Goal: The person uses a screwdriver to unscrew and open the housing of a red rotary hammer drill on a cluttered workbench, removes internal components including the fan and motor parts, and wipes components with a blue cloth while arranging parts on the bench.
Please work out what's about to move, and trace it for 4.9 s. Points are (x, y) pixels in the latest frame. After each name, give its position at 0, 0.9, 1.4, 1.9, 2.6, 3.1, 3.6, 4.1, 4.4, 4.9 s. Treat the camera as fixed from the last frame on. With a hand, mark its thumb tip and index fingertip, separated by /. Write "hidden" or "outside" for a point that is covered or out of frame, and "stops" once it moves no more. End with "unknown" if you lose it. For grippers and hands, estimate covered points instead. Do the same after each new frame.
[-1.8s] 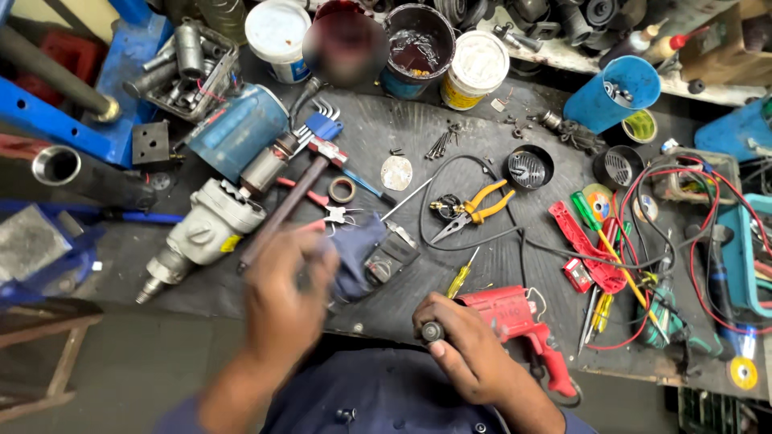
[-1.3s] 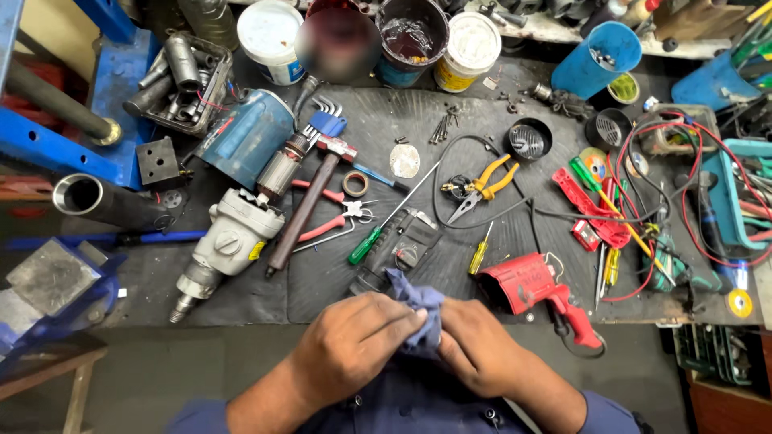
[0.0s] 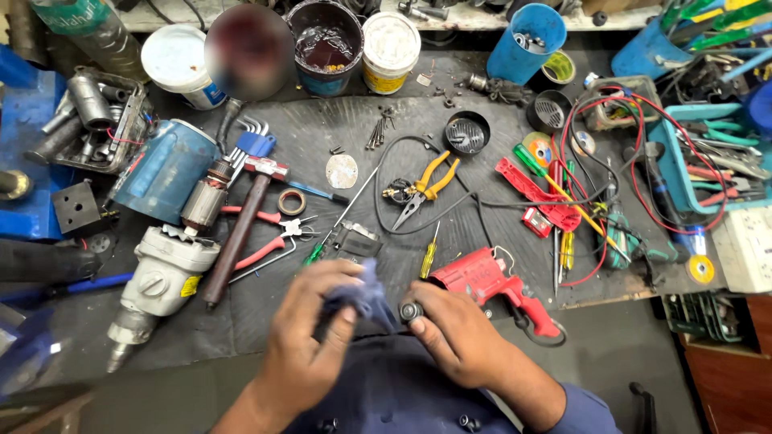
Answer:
blue cloth: (362, 299) (403, 264) (396, 285) (392, 286) (387, 287) (387, 265) (387, 271) stops
small motor armature with fan: (413, 312) (550, 310) (536, 295) (536, 290) (530, 293) (484, 255) (461, 233) (481, 231) stops
small ball bearing: (409, 311) (548, 337) (524, 321) (520, 315) (514, 316) (459, 269) hidden hidden hidden hidden
left hand: (357, 315)/(360, 292) (416, 304)/(431, 277) (394, 313)/(410, 291) (397, 318)/(409, 290) (393, 321)/(402, 292) (410, 314)/(414, 289) (396, 302)/(404, 286) (416, 287)/(434, 275) (436, 300)/(455, 289) (451, 287)/(467, 272)
right hand: (412, 324)/(409, 312) (556, 330)/(523, 342) (540, 316)/(505, 328) (536, 304)/(504, 323) (530, 321)/(501, 322) (474, 285)/(467, 265) (457, 245)/(443, 229) (553, 202)/(554, 196) (610, 176)/(612, 166) (688, 78)/(688, 73)

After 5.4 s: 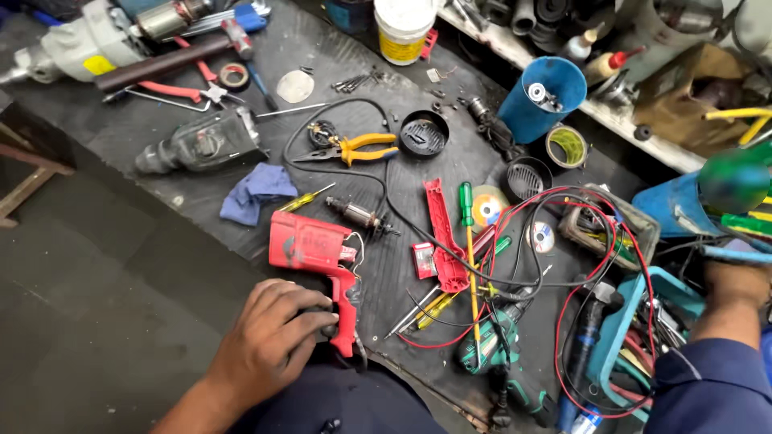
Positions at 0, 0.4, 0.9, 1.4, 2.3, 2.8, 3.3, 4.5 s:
small motor armature with fan: (359, 216) (359, 216) (359, 216) (359, 216) (270, 277) (271, 258) (253, 248) (259, 238)
metal bearing puller: hidden hidden (747, 336) (279, 284) (197, 234) (215, 232) (210, 220) (220, 204)
small ball bearing: hidden hidden hidden hidden (297, 252) (266, 250) (251, 248) (257, 238)
left hand: (313, 336)/(323, 319) (283, 341)/(299, 326) (293, 340)/(313, 329) (294, 302)/(306, 276) (183, 253)/(202, 222) (206, 217)/(221, 211) (212, 204)/(216, 193) (221, 191)/(228, 174)
right hand: (697, 242)/(719, 249) (742, 257)/(715, 248) outside (396, 258)/(414, 235) (266, 284)/(285, 262) (260, 284)/(278, 260) (220, 278)/(264, 221) (224, 260)/(273, 204)

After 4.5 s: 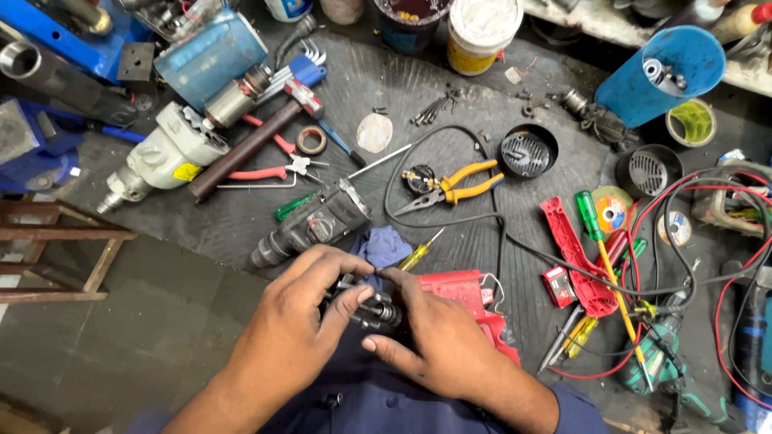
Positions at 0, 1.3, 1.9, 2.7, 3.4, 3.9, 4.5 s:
metal bearing puller: (365, 306) (363, 300) (360, 299) (346, 318) (335, 345) (364, 352) (386, 346)
left hand: (363, 292)/(361, 270) (361, 291)/(350, 243) (263, 306)/(279, 335) (238, 299)/(228, 309) (275, 310)/(275, 309) (242, 274)/(263, 311) (259, 297)/(279, 320)
right hand: (369, 347)/(390, 271) (371, 326)/(382, 282) (394, 327)/(397, 293) (368, 359)/(380, 327) (343, 391)/(365, 368) (388, 385)/(408, 358) (410, 372)/(428, 348)

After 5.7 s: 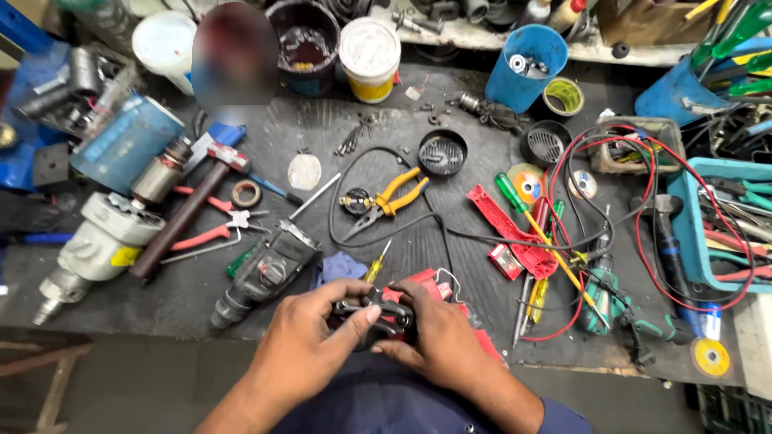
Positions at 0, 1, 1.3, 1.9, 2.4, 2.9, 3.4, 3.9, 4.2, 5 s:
metal bearing puller: (376, 316) (365, 344) (360, 354) (346, 358) (349, 355) (353, 356) (353, 350) (343, 355) (352, 334) (348, 310)
left hand: (372, 316)/(364, 290) (323, 340)/(328, 335) (296, 361)/(317, 346) (312, 386)/(305, 367) (315, 376)/(304, 343) (320, 379)/(321, 342) (311, 408)/(332, 372) (321, 340)/(300, 321) (318, 362)/(332, 346) (347, 325)/(356, 287)
right hand: (380, 351)/(401, 285) (374, 367)/(376, 336) (368, 380)/(369, 351) (360, 382)/(364, 352) (362, 381)/(367, 356) (361, 380)/(363, 350) (363, 378)/(361, 349) (355, 381)/(363, 355) (360, 361)/(364, 340) (352, 338)/(362, 317)

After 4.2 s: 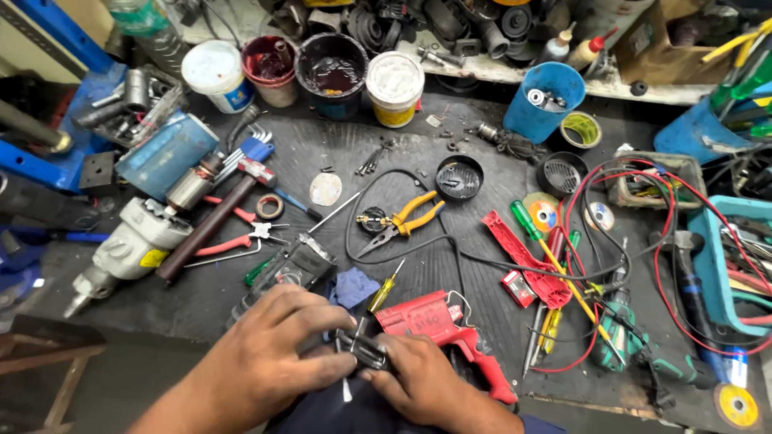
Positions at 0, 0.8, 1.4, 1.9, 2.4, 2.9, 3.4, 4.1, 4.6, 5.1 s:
small motor armature with fan: hidden hidden hidden hidden (276, 244) (278, 255) (246, 245) (272, 290) (233, 315) (256, 335)
metal bearing puller: (362, 350) (359, 326) (362, 307) (365, 307) (383, 287) (379, 305) (340, 291) (316, 403) (318, 366) (366, 350)
left hand: (329, 373)/(343, 357) (357, 341)/(369, 304) (362, 303)/(381, 312) (404, 321)/(386, 324) (365, 268)/(359, 269) (355, 296)/(348, 295) (328, 278)/(325, 278) (306, 376)/(309, 364) (296, 375)/(304, 357) (344, 364)/(335, 352)
right hand: (368, 379)/(373, 358) (362, 355)/(372, 335) (376, 350)/(385, 307) (396, 356)/(403, 319) (375, 306)/(380, 300) (374, 317)/(389, 300) (341, 311)/(341, 316) (368, 329)/(386, 314) (328, 360)/(357, 341) (372, 384)/(400, 369)

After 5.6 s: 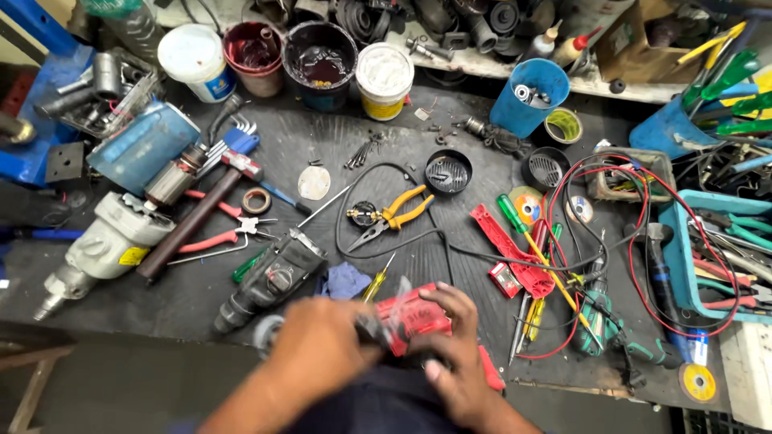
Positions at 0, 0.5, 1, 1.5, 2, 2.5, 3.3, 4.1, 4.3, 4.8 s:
small motor armature with fan: (279, 336) (300, 321) (324, 307) (316, 317) (311, 308) (332, 319) hidden (361, 284) stops
metal bearing puller: (381, 330) (399, 326) (418, 338) (414, 327) (403, 312) (425, 324) (395, 238) (309, 182) (284, 188) (277, 191)
small ball bearing: hidden hidden hidden hidden hidden hidden (414, 269) (401, 267) (410, 273) (402, 289)
left hand: (379, 348)/(374, 326) (390, 338)/(380, 326) (397, 341)/(393, 333) (402, 343)/(392, 328) (396, 327)/(390, 312) (414, 346)/(409, 329) (404, 246)/(422, 227) (332, 189)/(331, 155) (291, 196)/(282, 165) (371, 289)/(371, 258)
right hand: (418, 373)/(411, 348) (403, 352)/(408, 333) (416, 334)/(422, 301) (424, 308)/(434, 298) (414, 326)/(418, 337) (436, 297)/(439, 279) (418, 279)/(404, 262) (407, 268)/(397, 265) (415, 277)/(404, 267) (406, 292)/(401, 293)

